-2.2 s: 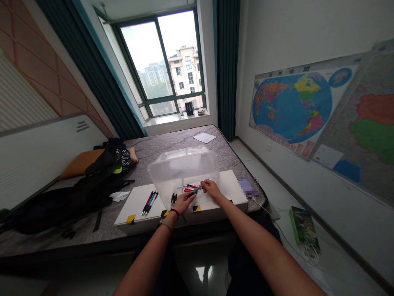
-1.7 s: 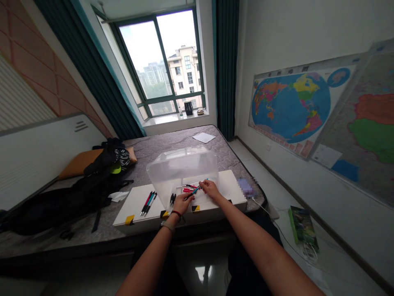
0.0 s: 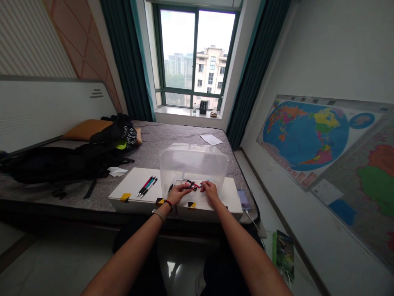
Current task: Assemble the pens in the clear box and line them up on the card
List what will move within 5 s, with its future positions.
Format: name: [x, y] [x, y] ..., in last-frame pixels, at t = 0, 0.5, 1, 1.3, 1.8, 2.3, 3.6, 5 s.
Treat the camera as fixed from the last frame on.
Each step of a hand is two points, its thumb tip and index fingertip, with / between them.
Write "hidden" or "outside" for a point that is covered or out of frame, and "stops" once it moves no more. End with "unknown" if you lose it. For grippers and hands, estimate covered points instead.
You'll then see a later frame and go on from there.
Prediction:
blue pen with black grip: [187, 187] [188, 185] [188, 183] [178, 179] [176, 173] [175, 175] [193, 185] [192, 185]
left hand: [192, 190]/[192, 187] [192, 190]/[192, 188] [192, 189]/[192, 186] [183, 182]/[184, 182] [179, 177]/[180, 176] [178, 181]/[179, 180] [187, 187]/[190, 184] [187, 187]/[190, 183]
right hand: [203, 181]/[201, 185] [203, 181]/[201, 185] [203, 182]/[201, 185] [203, 182]/[201, 185] [199, 179]/[197, 178] [187, 180]/[186, 182] [203, 182]/[200, 181] [201, 182]/[200, 186]

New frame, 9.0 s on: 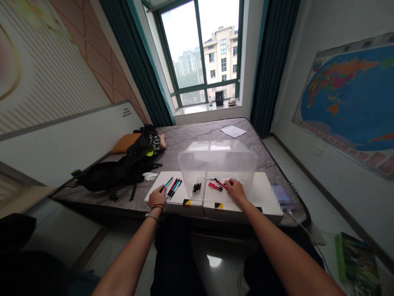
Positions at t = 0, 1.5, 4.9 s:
left hand: [166, 188]/[164, 186] [212, 193]/[214, 188] [207, 185]/[206, 181]
right hand: [226, 181]/[226, 186] [230, 180]/[228, 186] [203, 182]/[201, 186]

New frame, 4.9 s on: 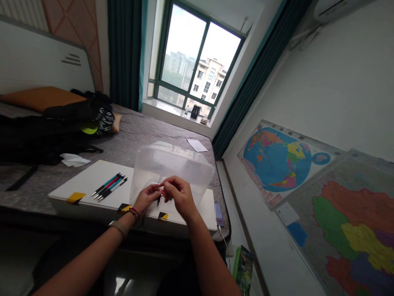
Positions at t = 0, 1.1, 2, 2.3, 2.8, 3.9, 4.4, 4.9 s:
right hand: [165, 188]/[159, 192] [177, 186]/[175, 185] [179, 188]/[177, 186] [178, 189]/[177, 187] [183, 186]/[181, 186] [176, 173]/[175, 180] [181, 178]/[176, 180] [182, 175]/[179, 184]

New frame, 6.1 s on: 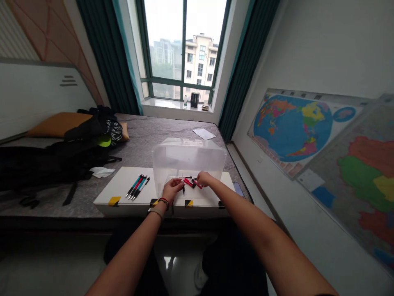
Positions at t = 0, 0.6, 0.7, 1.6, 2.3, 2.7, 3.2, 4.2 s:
left hand: [184, 184]/[181, 181] [181, 183]/[180, 179] [180, 183]/[180, 179] [180, 181]/[178, 184] [168, 178]/[176, 184] [169, 179]/[174, 186] [166, 178]/[175, 183] [168, 176]/[175, 182]

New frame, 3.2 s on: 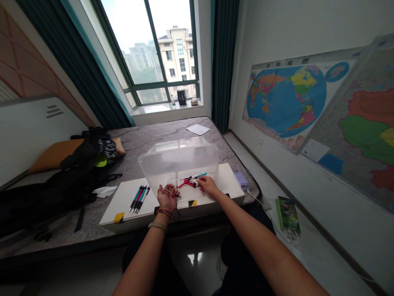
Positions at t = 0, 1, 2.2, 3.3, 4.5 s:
red pen barrel: [182, 185] [181, 180] [172, 185] [167, 182] [169, 181]
left hand: [161, 184]/[172, 187] [163, 182]/[172, 186] [176, 183]/[178, 182] [166, 179]/[172, 178] [171, 183]/[175, 183]
right hand: [197, 180]/[198, 182] [187, 181]/[189, 181] [186, 185]/[186, 183] [182, 191]/[180, 189] [168, 175]/[169, 177]

